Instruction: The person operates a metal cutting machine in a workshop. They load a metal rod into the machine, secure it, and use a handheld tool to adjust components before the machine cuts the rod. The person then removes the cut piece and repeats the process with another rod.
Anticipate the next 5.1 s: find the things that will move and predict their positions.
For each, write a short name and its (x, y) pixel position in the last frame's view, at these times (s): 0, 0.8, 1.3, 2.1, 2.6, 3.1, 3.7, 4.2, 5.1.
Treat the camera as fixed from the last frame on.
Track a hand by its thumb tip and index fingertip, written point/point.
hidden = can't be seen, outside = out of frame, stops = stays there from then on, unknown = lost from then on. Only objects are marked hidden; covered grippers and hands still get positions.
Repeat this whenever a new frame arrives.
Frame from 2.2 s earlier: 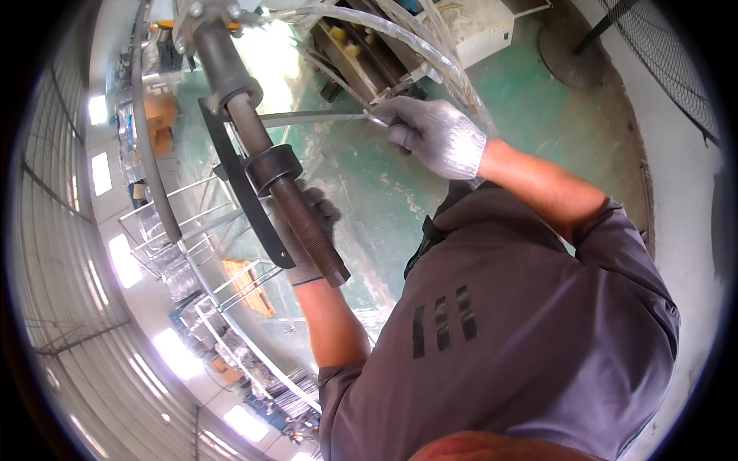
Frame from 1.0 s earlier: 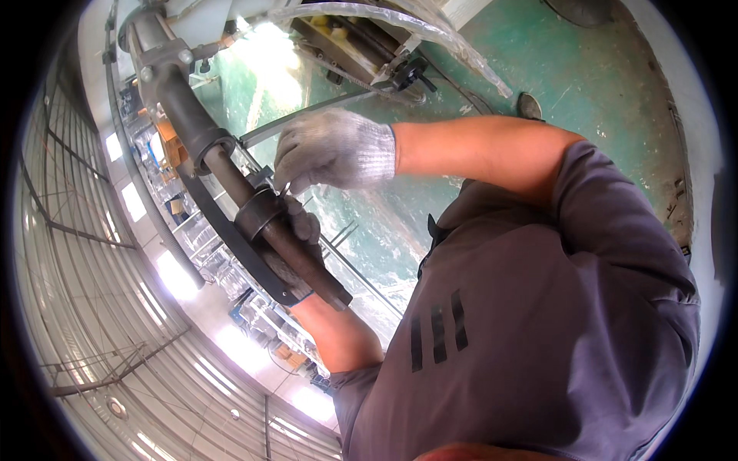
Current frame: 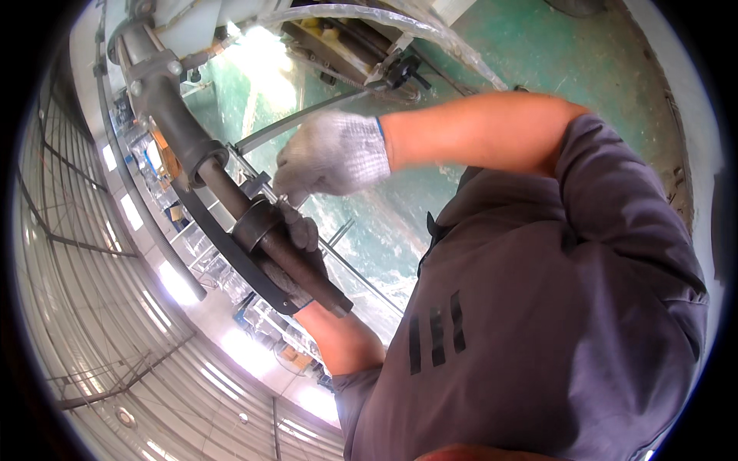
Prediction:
silver L-shaped hex key: (280, 199) (280, 200) (293, 180) (279, 197) (279, 195) (279, 196) (273, 199) (277, 188) (283, 172)
left hand: (246, 222)/(266, 205) (244, 227)/(265, 206) (244, 223)/(267, 194) (243, 225)/(262, 195) (246, 216)/(268, 204) (237, 232)/(260, 203) (247, 225)/(267, 210) (247, 227)/(270, 214) (231, 220)/(260, 192)
right hand: (300, 200)/(290, 195) (296, 200)/(287, 196) (305, 182)/(312, 177) (290, 194)/(289, 186) (288, 191)/(289, 187) (294, 195)/(283, 190) (295, 188)/(284, 185) (301, 188)/(295, 185) (293, 175)/(300, 168)

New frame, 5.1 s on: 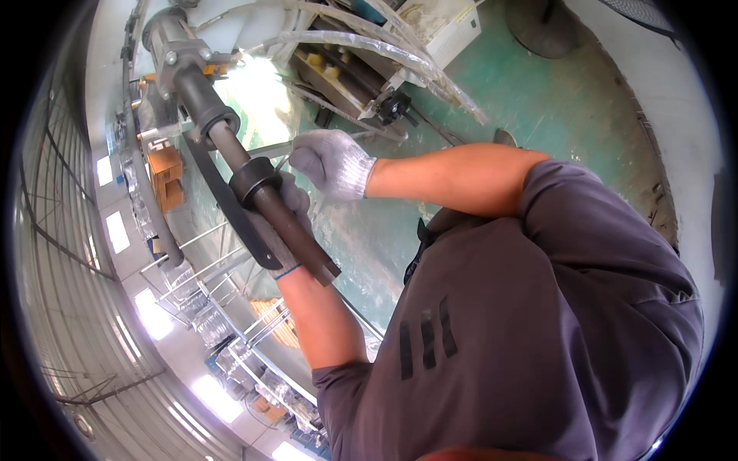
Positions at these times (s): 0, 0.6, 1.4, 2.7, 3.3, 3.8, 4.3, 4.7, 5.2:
silver L-shaped hex key: (284, 159) (328, 132) (275, 169) (279, 174) hidden hidden (296, 174) (298, 154) (295, 150)
left hand: (229, 185)/(261, 168) (227, 176)/(249, 166) (266, 189)/(270, 187) (295, 180)/(269, 181) (284, 183)/(275, 199) (290, 169)/(275, 183) (262, 179)/(263, 175) (224, 180)/(256, 161) (232, 178)/(257, 157)
right hand: (294, 161)/(299, 160) (337, 146)/(330, 135) (288, 169)/(281, 163) (296, 180)/(295, 172) (296, 185)/(293, 174) (295, 182)/(299, 179) (311, 175)/(320, 195) (312, 162)/(320, 183) (301, 156)/(309, 179)

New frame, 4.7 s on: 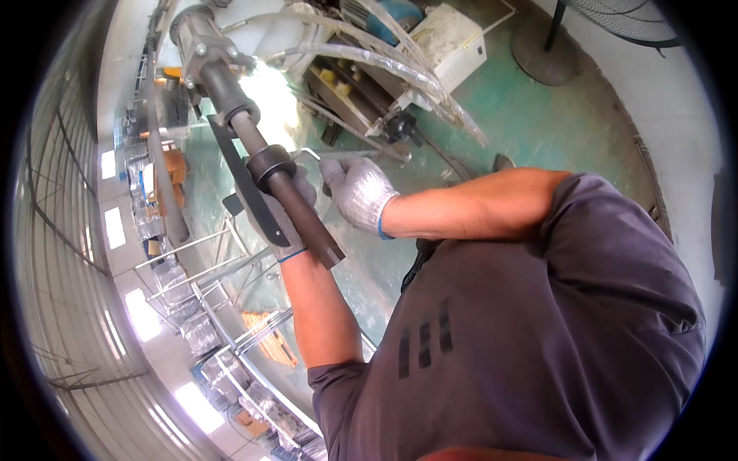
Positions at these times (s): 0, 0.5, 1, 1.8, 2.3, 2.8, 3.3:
silver L-shaped hex key: (312, 154) (312, 147) (312, 152) (290, 118) (276, 121) (364, 121) (533, 219)
left hand: (240, 171)/(272, 158) (249, 168)/(273, 154) (243, 180)/(272, 165) (254, 169)/(267, 160) (280, 184)/(284, 173) (477, 185)/(483, 182) (598, 253)/(598, 248)
right hand: (325, 163)/(330, 186) (318, 153)/(322, 177) (315, 156)/(326, 170) (274, 150)/(289, 153) (269, 155)/(289, 157) (358, 129)/(373, 145) (514, 236)/(525, 236)

